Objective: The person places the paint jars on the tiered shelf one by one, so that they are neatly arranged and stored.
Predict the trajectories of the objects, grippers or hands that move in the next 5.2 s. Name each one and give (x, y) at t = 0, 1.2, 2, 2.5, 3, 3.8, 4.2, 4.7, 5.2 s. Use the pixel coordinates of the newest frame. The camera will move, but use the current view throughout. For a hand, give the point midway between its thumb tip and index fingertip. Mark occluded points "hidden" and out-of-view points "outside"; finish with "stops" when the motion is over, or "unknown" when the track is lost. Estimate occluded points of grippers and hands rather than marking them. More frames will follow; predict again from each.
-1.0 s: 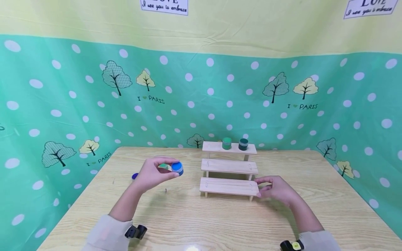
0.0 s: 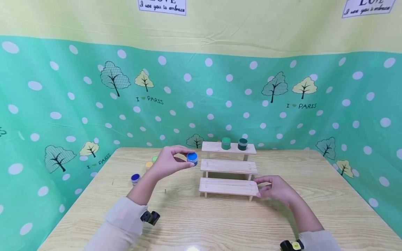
light blue paint jar: (192, 159) (206, 148) (211, 142) stops
left hand: (192, 160) (206, 148) (211, 141) (211, 142) (205, 141) (199, 148) (194, 152) (187, 156) (173, 159)

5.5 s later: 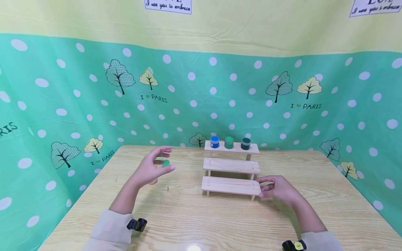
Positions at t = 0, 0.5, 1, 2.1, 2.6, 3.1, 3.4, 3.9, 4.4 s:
dark blue paint jar: (139, 177) (139, 177) (139, 177) (139, 177) (139, 177) (138, 176) (138, 173) (140, 171) (149, 170)
left hand: (170, 158) (156, 167) (146, 174) (137, 176) (136, 178) (135, 177) (135, 174) (137, 171) (146, 170)

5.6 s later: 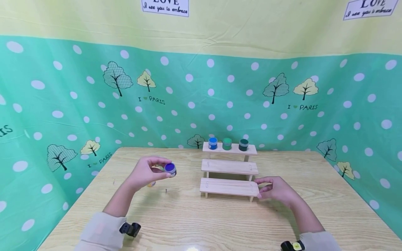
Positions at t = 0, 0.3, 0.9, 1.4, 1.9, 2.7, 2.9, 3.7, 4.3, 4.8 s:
dark blue paint jar: (170, 169) (176, 170) (187, 171) (197, 171) (206, 169) (224, 168) (227, 166) (238, 166) (242, 165) (243, 165)
left hand: (168, 171) (173, 172) (185, 173) (196, 173) (205, 170) (224, 170) (227, 167) (238, 167) (243, 165) (243, 165)

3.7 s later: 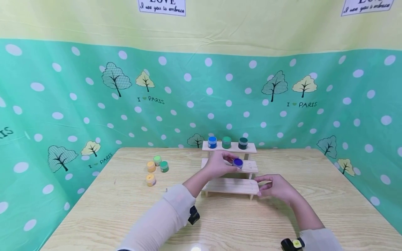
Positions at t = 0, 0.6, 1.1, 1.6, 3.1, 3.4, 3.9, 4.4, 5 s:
left hand: (238, 165) (243, 163) (243, 163) (235, 163) (194, 164) (189, 165) (179, 168) (167, 170) (155, 173)

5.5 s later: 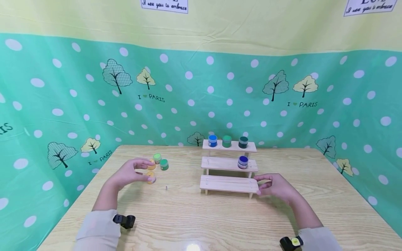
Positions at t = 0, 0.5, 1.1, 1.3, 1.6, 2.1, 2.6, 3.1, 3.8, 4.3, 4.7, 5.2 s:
pale orange paint jar: (151, 177) (151, 177) (151, 178) (151, 177) (152, 176) (155, 174) (160, 175) (169, 175) (180, 173) (187, 172) (195, 171) (205, 170)
left hand: (149, 173) (148, 175) (148, 178) (148, 177) (149, 176) (152, 174) (158, 175) (168, 176) (179, 174) (188, 172) (195, 171) (205, 170)

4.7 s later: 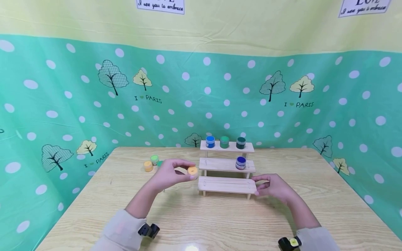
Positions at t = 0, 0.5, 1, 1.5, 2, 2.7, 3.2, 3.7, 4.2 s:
pale orange paint jar: (193, 172) (202, 171) (209, 167) (214, 164) (218, 162) (223, 161) stops
left hand: (193, 173) (202, 171) (210, 168) (215, 164) (219, 162) (224, 161) (225, 160) (219, 161) (211, 162)

